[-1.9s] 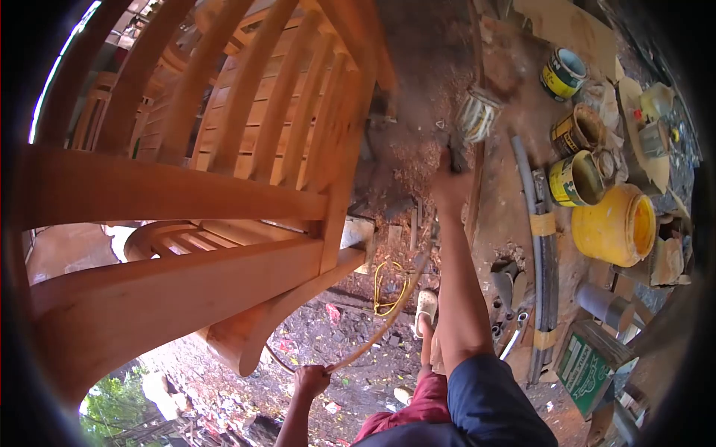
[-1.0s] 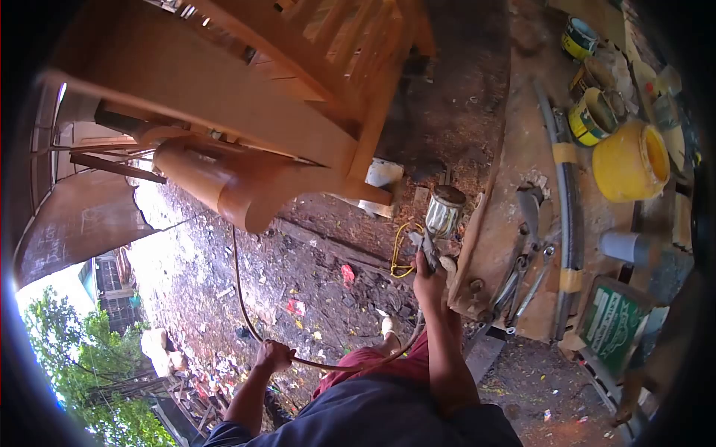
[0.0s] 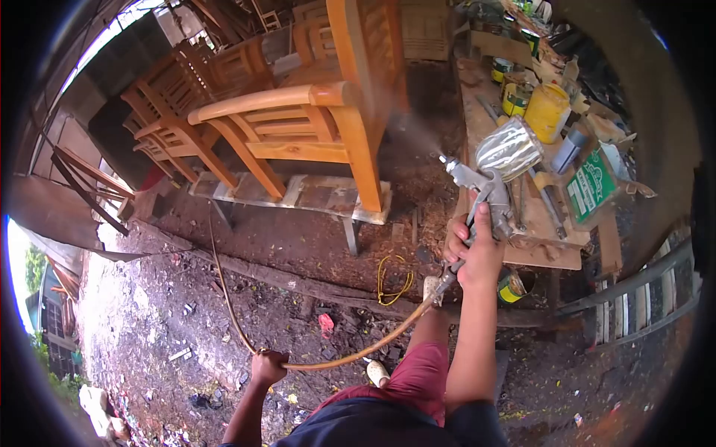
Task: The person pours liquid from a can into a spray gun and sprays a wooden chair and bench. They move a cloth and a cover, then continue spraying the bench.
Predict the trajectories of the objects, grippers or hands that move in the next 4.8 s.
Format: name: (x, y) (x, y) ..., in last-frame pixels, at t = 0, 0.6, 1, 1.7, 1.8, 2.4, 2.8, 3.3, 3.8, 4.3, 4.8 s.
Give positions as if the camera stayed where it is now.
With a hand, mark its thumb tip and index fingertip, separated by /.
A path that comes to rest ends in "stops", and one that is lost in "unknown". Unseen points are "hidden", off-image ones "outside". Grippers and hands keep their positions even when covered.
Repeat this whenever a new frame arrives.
metal spray gun with cup: (496, 173) (476, 195) (484, 184) (483, 151) (479, 151) (521, 56) (487, 93) (472, 129) outside (460, 27) (460, 180)
orange air hose: (324, 365) (327, 367) (319, 358) (342, 337) (343, 335) (323, 286) (344, 309) (346, 334) (298, 317) (294, 339) (310, 367)
left hand: (287, 360)/(284, 362) (289, 360)/(286, 363) (286, 360)/(287, 359) (306, 341)/(302, 344) (307, 340)/(300, 344) (285, 322)/(287, 317) (305, 324)/(301, 326) (311, 334)/(309, 334) (300, 305)/(299, 306) (290, 322)/(287, 322) (279, 357)/(283, 354)
right hand: (483, 206)/(470, 195) (459, 216)/(454, 220) (471, 220)/(456, 209) (473, 169)/(464, 170) (471, 168)/(463, 169) (529, 85)/(501, 65) (486, 110)/(471, 110) (462, 150)/(460, 158) (312, 4)/(329, 19) (441, 55)/(449, 62) (448, 197)/(449, 203)

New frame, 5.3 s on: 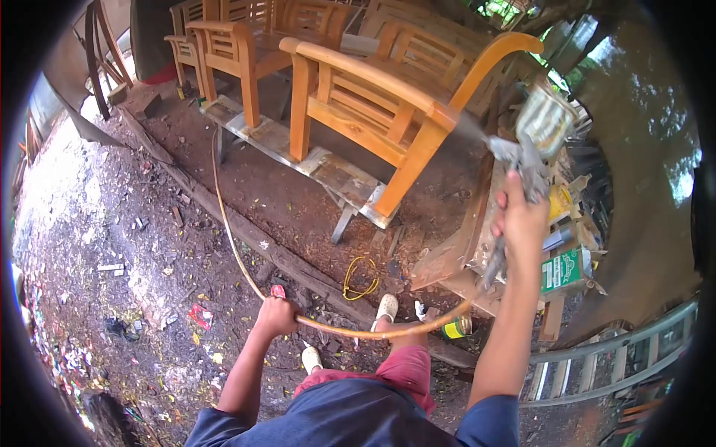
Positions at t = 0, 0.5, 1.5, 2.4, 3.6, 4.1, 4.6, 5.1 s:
metal spray gun with cup: (535, 145) (461, 152) (399, 119) (366, 131) (402, 277) (394, 297) (406, 289) (450, 310)
orange air hose: (341, 332) (308, 334) (309, 319) (311, 311) (225, 326) (210, 325) (225, 322) (246, 326)
left hand: (295, 321)/(299, 314) (272, 330)/(274, 326) (277, 327)/(279, 323) (282, 322)/(279, 321) (258, 354)/(256, 351) (244, 357)/(241, 354) (256, 355)/(253, 351) (267, 351)/(265, 348)
right hand: (510, 174)/(505, 184) (438, 187)/(437, 198) (382, 151)/(389, 159) (358, 166)/(365, 174) (373, 310)/(379, 307) (364, 329)/(367, 321) (379, 320)/(380, 319) (419, 331)/(423, 323)

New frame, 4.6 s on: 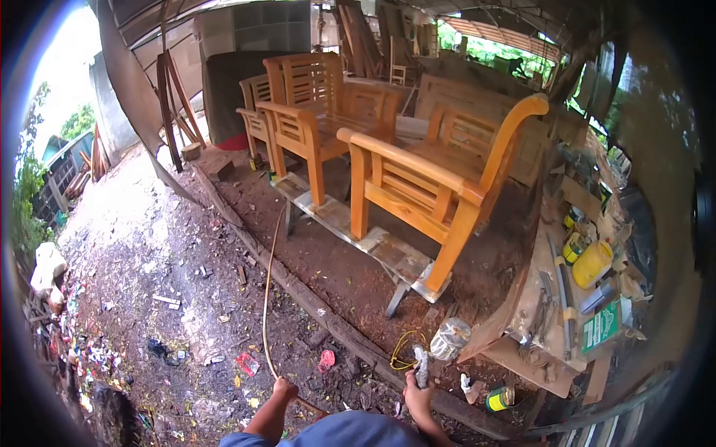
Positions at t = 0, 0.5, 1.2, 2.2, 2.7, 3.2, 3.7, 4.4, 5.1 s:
metal spray gun with cup: (437, 350) (479, 371) (455, 364) (254, 236) (240, 197) (230, 172) (217, 149) (250, 106) (270, 92)
orange air hose: (270, 360) (288, 365) (258, 357) (171, 284) (174, 232) (182, 198) (187, 173) (218, 139) (235, 113)
left hand: (291, 397)/(290, 394) (303, 394)/(302, 392) (284, 387)/(281, 386) (194, 319)/(191, 320) (186, 263)/(186, 265) (189, 221)/(190, 222) (192, 197)/(193, 197) (215, 158)/(215, 157) (229, 119)/(228, 117)
right hand: (409, 376)/(410, 375) (447, 390)/(452, 383) (424, 380)/(429, 372) (241, 258)/(245, 255) (230, 211)/(233, 213) (218, 188)/(221, 186) (207, 161)/(210, 161) (237, 114)/(239, 113) (262, 98)/(264, 100)

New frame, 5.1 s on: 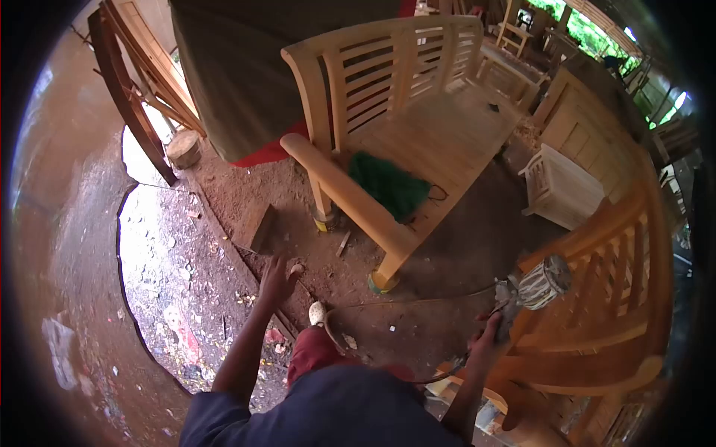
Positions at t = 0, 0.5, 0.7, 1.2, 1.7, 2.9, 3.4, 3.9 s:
metal spray gun with cup: (528, 291) (479, 221) (472, 226) (422, 227) (422, 197) hidden (310, 70) (299, 40)
orange air hose: (347, 307) (320, 217) (348, 203) (328, 219) hidden hidden (239, 109) (239, 73)
green drawstring cloth bag: (389, 186) (389, 186) (389, 186) (397, 195) (377, 143) hidden outside hidden
left hand: (298, 272)/(291, 255) (359, 183)/(354, 165) (359, 177)/(357, 162) (386, 186)/(377, 173) (354, 127)/(362, 121) unknown
right hand: (493, 316)/(491, 312) (432, 245)/(435, 248) (422, 243)/(425, 244) (377, 220)/(386, 229) (361, 194)/(373, 200) unknown

